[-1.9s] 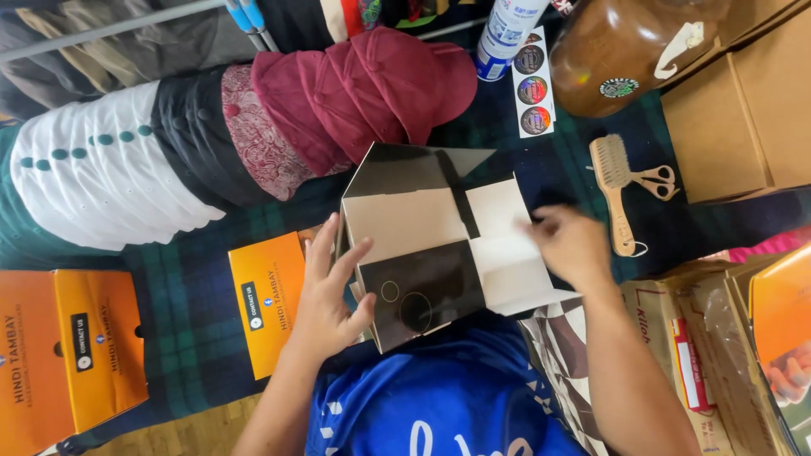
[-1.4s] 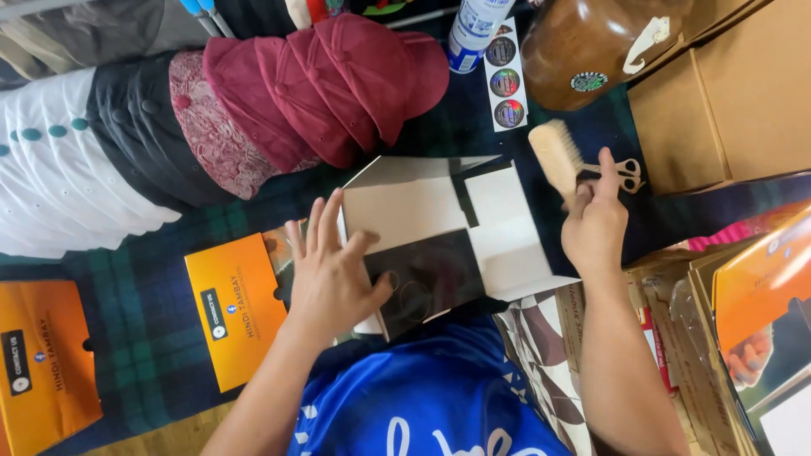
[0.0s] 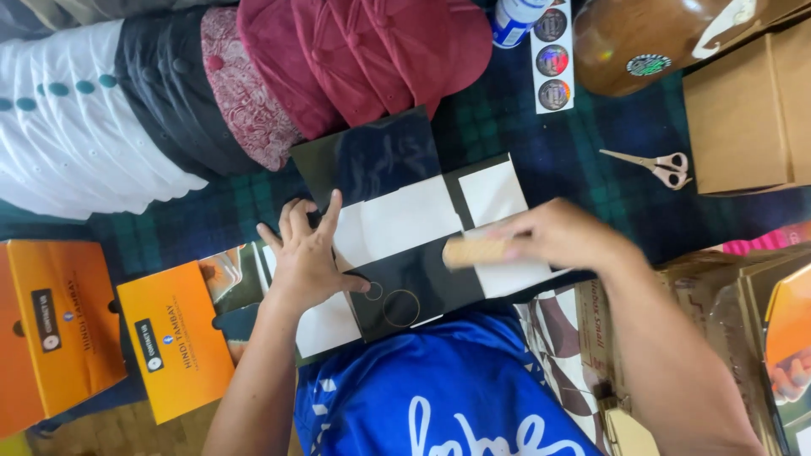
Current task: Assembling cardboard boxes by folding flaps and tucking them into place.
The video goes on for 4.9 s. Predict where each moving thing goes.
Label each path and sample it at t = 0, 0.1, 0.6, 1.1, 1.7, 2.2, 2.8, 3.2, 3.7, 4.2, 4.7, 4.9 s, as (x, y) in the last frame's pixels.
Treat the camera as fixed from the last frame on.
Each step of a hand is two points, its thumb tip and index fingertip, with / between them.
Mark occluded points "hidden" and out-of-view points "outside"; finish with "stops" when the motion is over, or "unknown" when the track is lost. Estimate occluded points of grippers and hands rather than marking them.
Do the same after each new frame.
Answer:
orange and black cardboard box with white interior: (399, 247) (398, 250) (399, 250) (398, 250) (384, 254) (390, 251) (395, 241) (384, 249) (369, 249) (386, 255) (395, 255) (395, 255)
wooden brush: (497, 250) (535, 192) (553, 139) (544, 253) (326, 196) (601, 166) (598, 181) stops
left hand: (370, 290)/(336, 192) (367, 283)/(331, 195) (368, 292)/(329, 198) (368, 293)/(329, 198) (368, 288)/(332, 201) (368, 284)/(328, 201) (338, 247)/(328, 206) (295, 258)/(304, 210) (309, 253)/(269, 222) (345, 337)/(358, 249) (411, 309)/(410, 222) (409, 311)/(410, 220)
right hand: (504, 248)/(491, 238) (550, 199)/(541, 181) (560, 152)/(561, 132) (547, 277)/(555, 256) (355, 205)/(329, 186) (618, 203)/(602, 175) (527, 297)/(522, 291) (483, 298)/(469, 246) (453, 295)/(467, 264) (472, 365)/(451, 304) (446, 384)/(446, 311) (415, 371)/(442, 300)

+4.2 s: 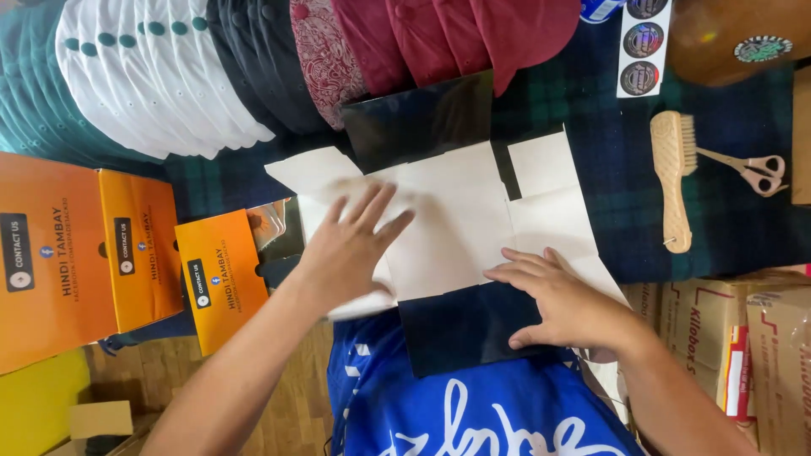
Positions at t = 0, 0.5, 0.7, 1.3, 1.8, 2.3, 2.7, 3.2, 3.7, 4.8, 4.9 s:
orange and black cardboard box with white interior: (437, 225) (446, 227) (446, 227) (442, 226) (445, 225) (442, 227) (447, 222) (440, 229) (444, 225) (437, 137) (427, 142)
left hand: (387, 301)/(411, 216) (454, 283)/(465, 195) (453, 284)/(466, 193) (448, 285)/(464, 194) (444, 281)/(463, 194) (445, 278)/(461, 194) (428, 137)/(408, 61) (433, 104)/(420, 98) (350, 182)/(304, 149) unknown
right hand: (513, 346)/(497, 283) (483, 360)/(490, 290) (453, 343)/(488, 278) (480, 314)/(510, 284) (513, 309)/(519, 267) (636, 388)/(518, 345) (504, 383)/(464, 326) (456, 267)/(434, 205) (453, 197)/(454, 171) (571, 178)/(586, 162) (536, 205)/(550, 190)

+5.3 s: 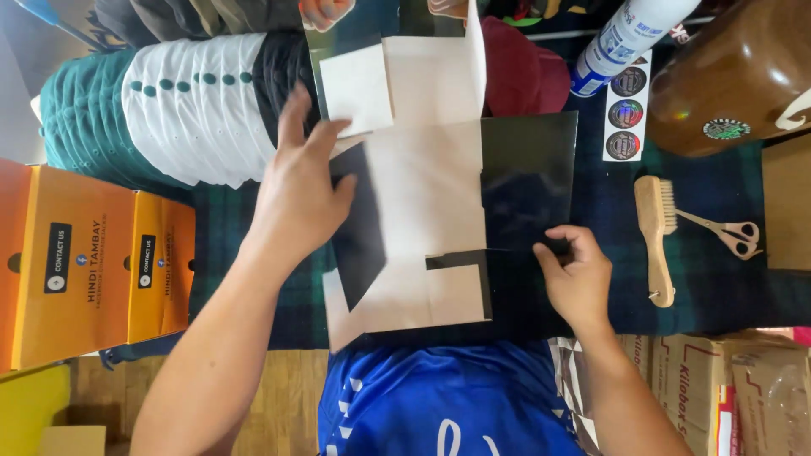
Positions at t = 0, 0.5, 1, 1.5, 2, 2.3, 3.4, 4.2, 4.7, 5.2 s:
orange and black cardboard box with white interior: (428, 190) (421, 236) (427, 248) (424, 246) (426, 248) (426, 253) (429, 254) (430, 255) (426, 256) (419, 248)
wooden brush: (655, 234) (655, 234) (655, 234) (655, 234) (655, 234) (655, 234) (390, 353) (417, 354) (409, 288) (455, 211)
left hand: (343, 187)/(343, 133) (319, 219)/(333, 192) (406, 301)/(426, 224) (382, 268)/(404, 245) (391, 323)/(407, 294) (398, 368)/(424, 362) (405, 338)/(381, 280) (362, 343)/(379, 283) (355, 338)/(351, 253) (360, 337)/(333, 246)
right hand: (541, 246)/(552, 234) (541, 273)/(547, 254) (508, 268)/(537, 235) (471, 350)/(476, 308) (521, 312)/(512, 297) (527, 302)/(518, 306) (418, 387)/(388, 354) (443, 373)/(413, 357) (434, 304)/(426, 303) (470, 239)/(448, 218)

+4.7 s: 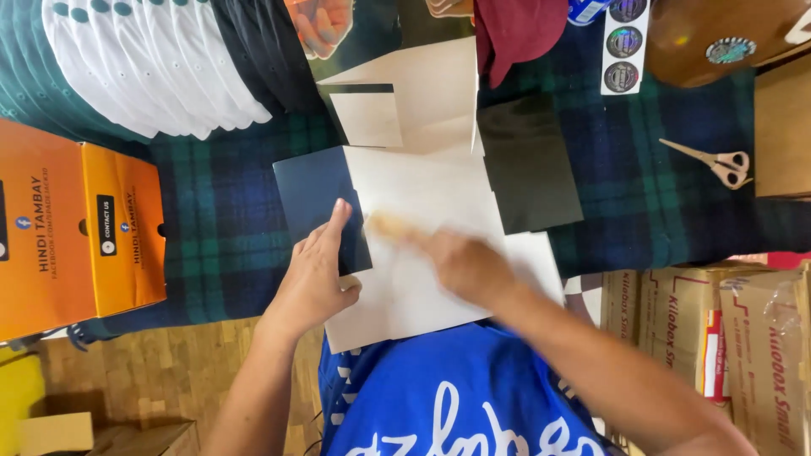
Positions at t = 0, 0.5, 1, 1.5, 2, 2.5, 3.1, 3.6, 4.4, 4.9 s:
orange and black cardboard box with white interior: (421, 203) (413, 195) (416, 201) (422, 202) (419, 203) (421, 191) (425, 190) (407, 198) stops
wooden brush: (408, 234) (450, 150) (671, 220) (672, 195) stops
left hand: (351, 294)/(340, 204) (356, 292)/(320, 197) (356, 283)/(364, 217) (365, 338)/(400, 288) (332, 368)/(380, 312) (344, 209)/(320, 141) (501, 267)/(528, 240) (474, 279)/(466, 265) (476, 277)/(501, 263) (467, 264)/(505, 240)
right hand: (434, 251)/(424, 252) (466, 182)/(442, 161) (665, 243)/(672, 220) (558, 296)/(570, 298) (518, 283)/(535, 290) (513, 187)/(508, 201) (520, 149)/(478, 182) (453, 223)/(466, 188) (588, 179)/(614, 77) (610, 166)/(554, 171)

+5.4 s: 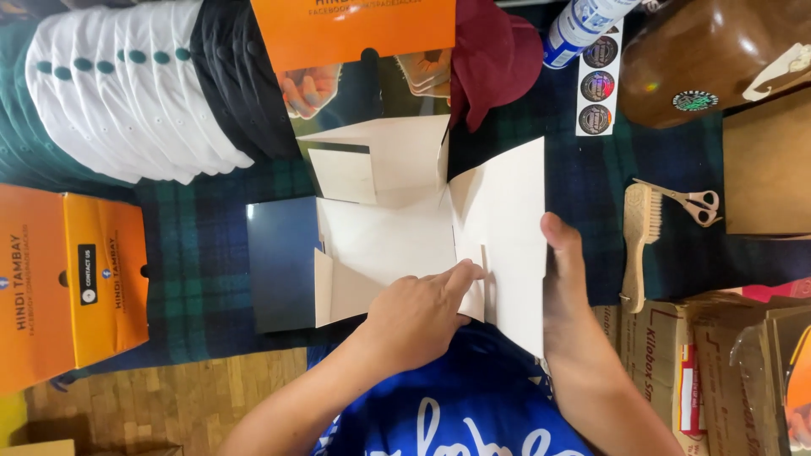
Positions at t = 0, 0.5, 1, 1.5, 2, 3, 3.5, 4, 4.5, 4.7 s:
orange and black cardboard box with white interior: (387, 234) (380, 233) (378, 235) (382, 237) (389, 228) (398, 228) (400, 220) (392, 222) stops
left hand: (465, 317)/(475, 276) (452, 312)/(440, 318) (438, 305)/(436, 304) (424, 146)/(451, 119) (439, 194)/(437, 202) (440, 201)/(433, 200) (416, 208)/(441, 214) (442, 224)/(421, 191) (486, 279)/(451, 260) (461, 266)/(463, 269)
right hand: (547, 219)/(493, 223) (481, 291)/(482, 231) (463, 311)/(481, 254) (475, 305)/(501, 257) (432, 326)/(458, 251) (425, 343)/(456, 257) (438, 321)/(456, 257) (440, 307)/(475, 234) (437, 313)/(473, 233) (435, 335)/(471, 240)

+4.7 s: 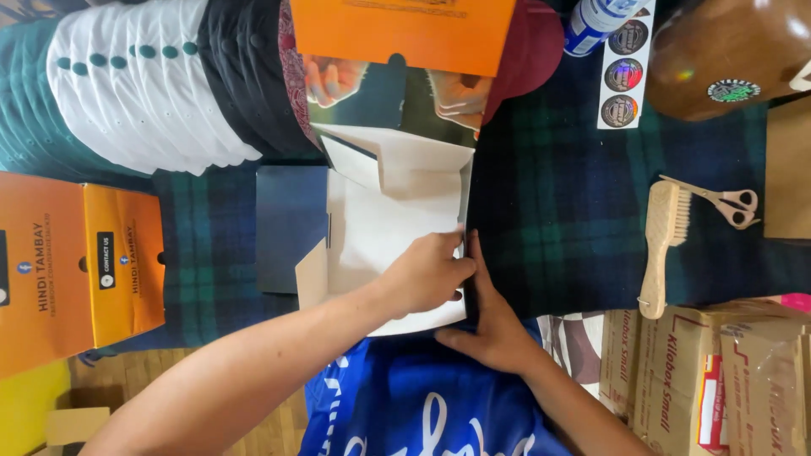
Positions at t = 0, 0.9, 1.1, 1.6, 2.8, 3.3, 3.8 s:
orange and black cardboard box with white interior: (393, 222) (390, 217) (397, 229) (426, 248) (429, 260) (449, 250) (447, 243)
left hand: (464, 264)/(468, 267) (464, 323)/(468, 263) (463, 343)/(475, 297) (497, 381)/(537, 315) (507, 349)/(539, 330) (409, 367)/(406, 307) (407, 337)/(391, 279)
right hand: (435, 333)/(477, 238) (457, 320)/(471, 271) (511, 264)/(517, 255) (501, 209)/(492, 192) (502, 203)/(497, 202) (527, 187)/(581, 176) (421, 228)/(406, 194)

